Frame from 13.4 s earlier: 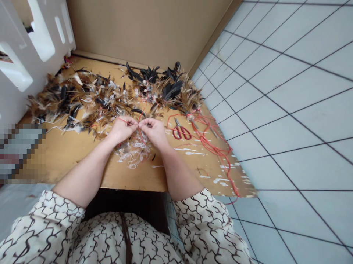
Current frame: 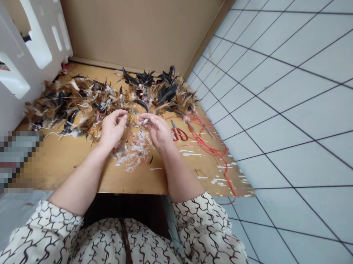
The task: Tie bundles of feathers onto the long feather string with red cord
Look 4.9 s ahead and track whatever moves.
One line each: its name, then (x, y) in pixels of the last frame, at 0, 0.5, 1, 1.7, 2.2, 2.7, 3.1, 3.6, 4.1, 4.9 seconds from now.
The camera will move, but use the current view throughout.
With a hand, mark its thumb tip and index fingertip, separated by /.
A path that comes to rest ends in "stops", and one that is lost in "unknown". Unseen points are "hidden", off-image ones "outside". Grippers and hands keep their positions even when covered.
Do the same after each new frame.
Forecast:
small bundle of black and brown feathers: (135, 109) (133, 110) (131, 111) (129, 106) (124, 106) (124, 105) (127, 106) (129, 108) stops
short piece of red cord: (131, 134) (131, 134) (131, 134) (131, 134) (131, 134) (136, 129) (141, 122) (137, 127) stops
left hand: (128, 116)/(129, 115) (143, 123)/(140, 127) (141, 124)/(136, 132) (125, 116)/(125, 118) (128, 116)/(127, 119) (127, 115)/(127, 118) (132, 118)/(129, 119) (133, 121)/(133, 120) stops
right hand: (147, 116)/(141, 117) (142, 117)/(131, 118) (139, 119)/(129, 118) (151, 118)/(151, 119) (148, 128)/(147, 131) unknown

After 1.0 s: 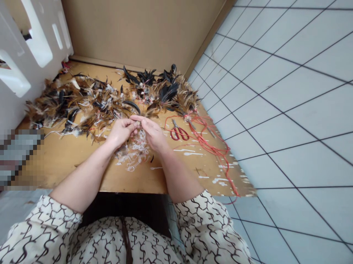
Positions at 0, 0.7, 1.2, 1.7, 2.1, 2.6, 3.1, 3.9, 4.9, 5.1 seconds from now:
small bundle of black and brown feathers: (132, 110) (130, 105) (125, 105) (124, 104) (128, 104) (130, 107) (130, 107) (131, 108) (133, 111) (124, 103)
short piece of red cord: (133, 132) (133, 132) (133, 132) (137, 127) (142, 121) (139, 126) (141, 126) (139, 126) (137, 126) (136, 120)
left hand: (142, 123)/(137, 131) (126, 115)/(126, 117) (129, 115)/(128, 118) (128, 114)/(128, 117) (133, 117)/(130, 118) (134, 120)/(134, 119) (134, 119)/(133, 120) (134, 120)/(134, 120) (138, 119)/(136, 121) (127, 112)/(127, 115)
right hand: (140, 118)/(130, 117) (152, 117)/(152, 118) (149, 128)/(148, 131) unknown

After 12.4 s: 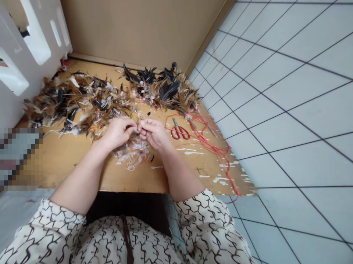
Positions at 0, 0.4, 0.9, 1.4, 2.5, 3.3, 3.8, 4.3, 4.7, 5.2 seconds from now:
small bundle of black and brown feathers: (136, 126) (133, 128) (135, 127) (137, 121) (141, 119) (136, 117) (134, 122) (133, 120) (135, 122) (129, 114)
left hand: (134, 127)/(137, 131) (132, 126)/(134, 130) (136, 128)/(134, 132) (136, 127)/(139, 128) (139, 128)/(135, 128) (133, 131)/(136, 127) (139, 128)/(137, 126) (142, 128)/(136, 127) (142, 128)/(137, 128) (135, 120)/(131, 122)
right hand: (137, 122)/(142, 127) (135, 129)/(137, 128) (133, 135)/(135, 133) (135, 131)/(138, 130) (136, 132)/(139, 129) (138, 129)/(133, 133) (140, 125)/(134, 128) (138, 125)/(138, 129) stops

